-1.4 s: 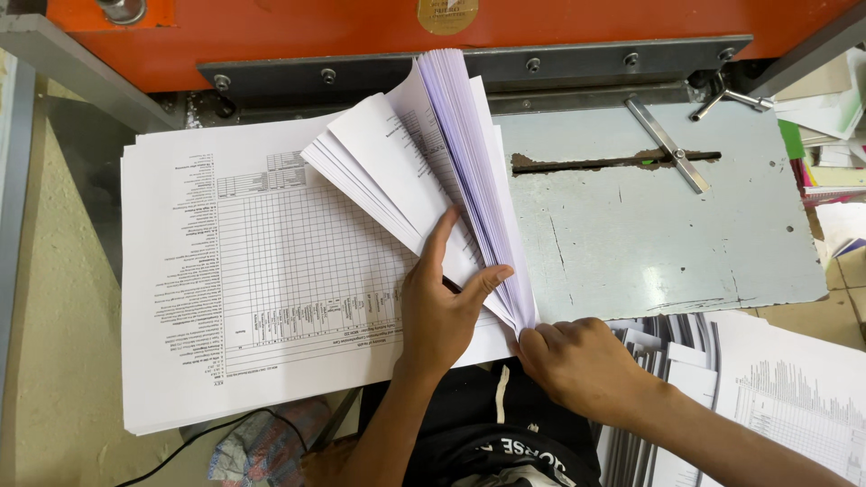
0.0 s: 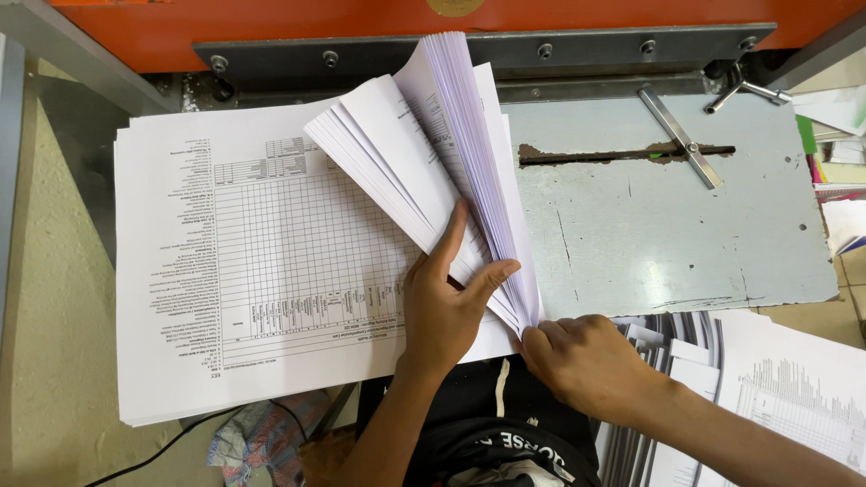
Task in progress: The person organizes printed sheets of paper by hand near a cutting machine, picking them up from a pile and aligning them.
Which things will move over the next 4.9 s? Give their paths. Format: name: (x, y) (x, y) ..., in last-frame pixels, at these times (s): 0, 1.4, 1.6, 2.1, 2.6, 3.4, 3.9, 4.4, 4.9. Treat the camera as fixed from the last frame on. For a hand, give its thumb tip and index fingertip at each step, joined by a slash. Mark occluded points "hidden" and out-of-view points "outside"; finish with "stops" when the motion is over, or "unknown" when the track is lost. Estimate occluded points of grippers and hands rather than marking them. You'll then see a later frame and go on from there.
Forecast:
left hand: (515, 273)/(457, 206) (513, 270)/(458, 206) (511, 267)/(461, 203) (507, 264)/(460, 203) (515, 266)/(468, 211) (507, 263)/(469, 213) (475, 265)/(476, 216) (514, 269)/(472, 210) (512, 265)/(471, 213)

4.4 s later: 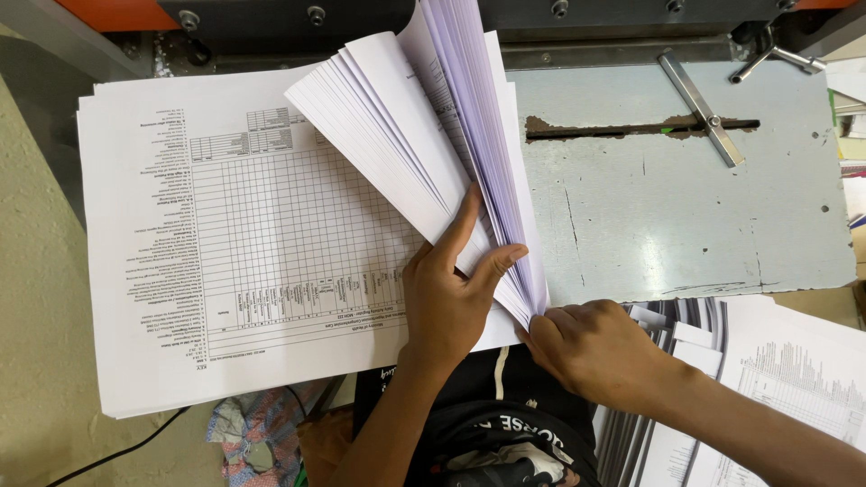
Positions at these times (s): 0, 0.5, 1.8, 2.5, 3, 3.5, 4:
left hand: (522, 259)/(476, 193) (519, 255)/(475, 196) (519, 252)/(469, 187) (504, 249)/(480, 193) (525, 254)/(478, 191) (520, 251)/(474, 190) (538, 250)/(480, 189)

